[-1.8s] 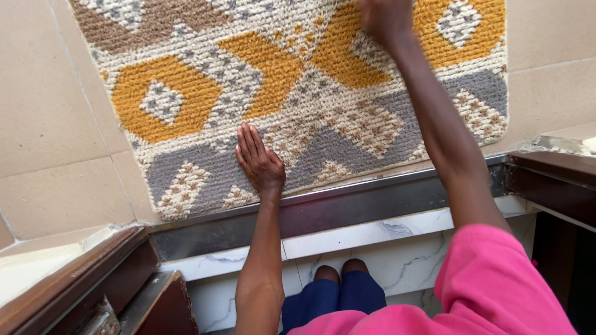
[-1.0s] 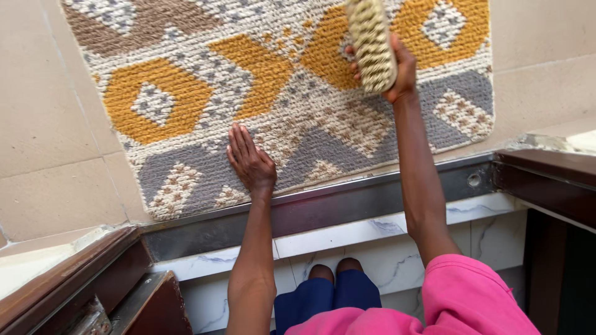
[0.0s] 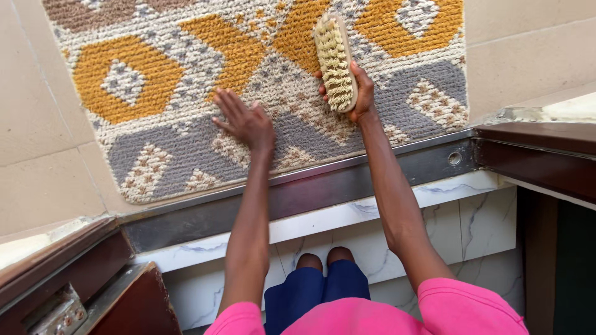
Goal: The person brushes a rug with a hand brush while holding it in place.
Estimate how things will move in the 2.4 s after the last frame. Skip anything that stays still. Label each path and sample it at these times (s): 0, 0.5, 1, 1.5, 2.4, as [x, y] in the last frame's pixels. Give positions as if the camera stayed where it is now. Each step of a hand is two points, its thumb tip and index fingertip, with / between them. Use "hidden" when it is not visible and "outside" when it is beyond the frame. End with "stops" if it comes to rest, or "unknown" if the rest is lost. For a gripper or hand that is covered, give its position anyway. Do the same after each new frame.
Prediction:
wooden hand brush: [335, 63] [318, 93] [323, 36] outside outside
left hand: [248, 106]/[221, 91] [252, 89]/[220, 83] [250, 86]/[217, 80] [252, 87]/[218, 77] [253, 82]/[219, 71]
right hand: [354, 62]/[329, 56] [323, 112]/[322, 85] [334, 57]/[336, 34] outside outside

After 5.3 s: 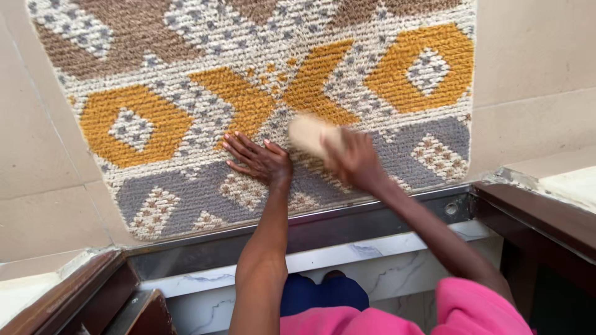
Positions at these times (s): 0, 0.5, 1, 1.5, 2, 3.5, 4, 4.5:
wooden hand brush: [319, 138] [380, 57] [412, 41] [443, 26] [427, 93] [382, 104] [425, 46] outside
left hand: [265, 138]/[233, 131] [263, 138]/[233, 131] [266, 137]/[235, 128] [266, 134]/[236, 125] [264, 134]/[235, 128] [348, 99]/[312, 85] [341, 93]/[311, 81] [340, 91]/[313, 77]
right hand: [329, 146]/[327, 126] [384, 80]/[392, 69] [421, 29]/[427, 22] [440, 36]/[449, 31] [408, 115]/[437, 96] [388, 124]/[393, 91] [435, 68]/[441, 41] [488, 19]/[493, 4]

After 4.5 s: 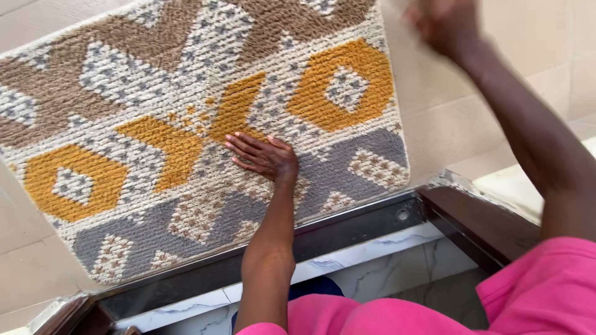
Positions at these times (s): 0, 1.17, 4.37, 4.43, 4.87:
wooden hand brush: [402, 9] outside [295, 87] [300, 44] [263, 98]
left hand: [269, 134]/[234, 132] [268, 132]/[232, 129] [268, 127]/[233, 123] [268, 127]/[233, 124] [279, 126]/[233, 128]
right hand: [399, 42]/[400, 28] outside [311, 99]/[298, 79] [310, 65]/[298, 39] [275, 111]/[263, 97]

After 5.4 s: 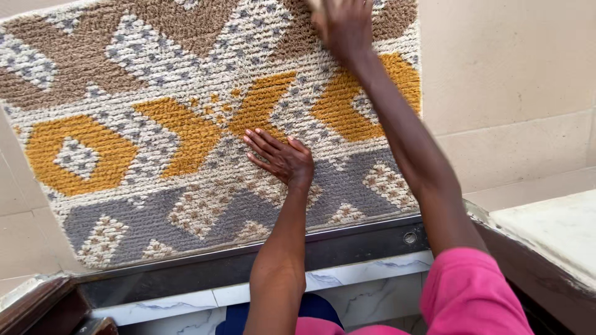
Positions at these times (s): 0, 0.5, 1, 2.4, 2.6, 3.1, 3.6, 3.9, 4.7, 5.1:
wooden hand brush: [319, 4] [319, 74] [318, 76] [232, 23] [220, 38] outside outside [213, 136] [260, 78] [242, 81]
left hand: [293, 139]/[258, 131] [294, 142]/[258, 135] [196, 159]/[161, 160] [200, 155]/[162, 153] [197, 155]/[159, 154] [197, 153]/[158, 151] [195, 149]/[159, 146] [194, 149]/[157, 147] [190, 146]/[152, 144] [191, 145]/[152, 144]
right hand: [312, 11]/outside [319, 100]/[328, 79] [320, 101]/[326, 82] [248, 41]/[241, 21] [232, 54]/[230, 38] outside outside [222, 156]/[213, 132] [268, 89]/[263, 73] [252, 104]/[244, 80]

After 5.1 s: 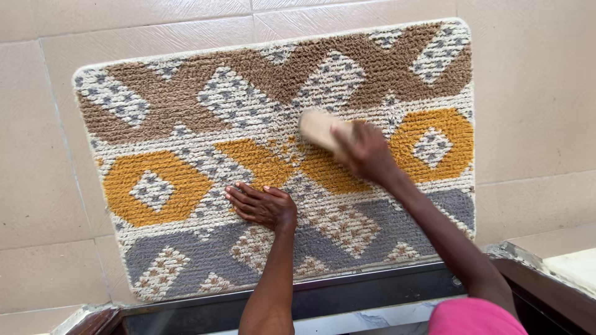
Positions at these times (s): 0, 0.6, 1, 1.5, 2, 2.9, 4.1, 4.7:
wooden hand brush: [330, 133] [364, 103] [452, 22] [428, 126] [425, 133] [422, 132] [404, 126] [429, 95]
left hand: [264, 185]/[233, 183] [268, 185]/[236, 181] [267, 186]/[237, 182] [267, 187]/[236, 184] [262, 190]/[232, 189] [348, 114]/[319, 101] [346, 105]/[321, 92] [343, 107]/[315, 93]
right hand: [333, 152]/[334, 133] [364, 125]/[375, 104] [436, 49]/[459, 22] [414, 162]/[439, 142] [408, 169]/[435, 154] [407, 163]/[433, 143] [410, 144]/[409, 129] [431, 103]/[430, 94]

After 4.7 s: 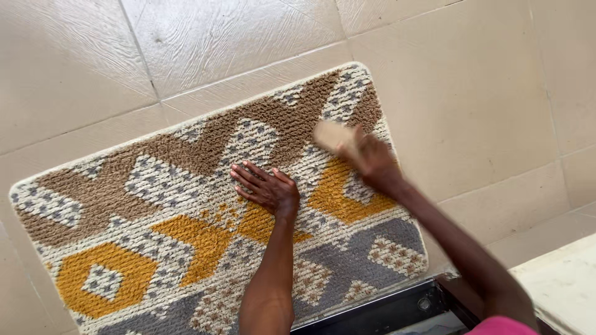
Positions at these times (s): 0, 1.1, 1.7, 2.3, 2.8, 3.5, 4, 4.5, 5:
wooden hand brush: [341, 142] [356, 240] [361, 234] [391, 230] [352, 261] [370, 239] [371, 251] [296, 287] [357, 246]
left hand: [271, 167]/[240, 163] [264, 175]/[236, 171] [216, 317]/[189, 308] [219, 316]/[189, 309] [215, 312]/[186, 305] [215, 312]/[185, 305] [214, 315]/[185, 307] [212, 310]/[184, 305] [220, 307]/[197, 294]
right hand: [346, 149]/[341, 143] [341, 264]/[355, 252] [346, 261]/[360, 248] [362, 243]/[388, 236] [338, 287]/[355, 269] [350, 257]/[375, 246] [352, 274]/[372, 260] [283, 322]/[306, 302] [347, 280]/[369, 258]

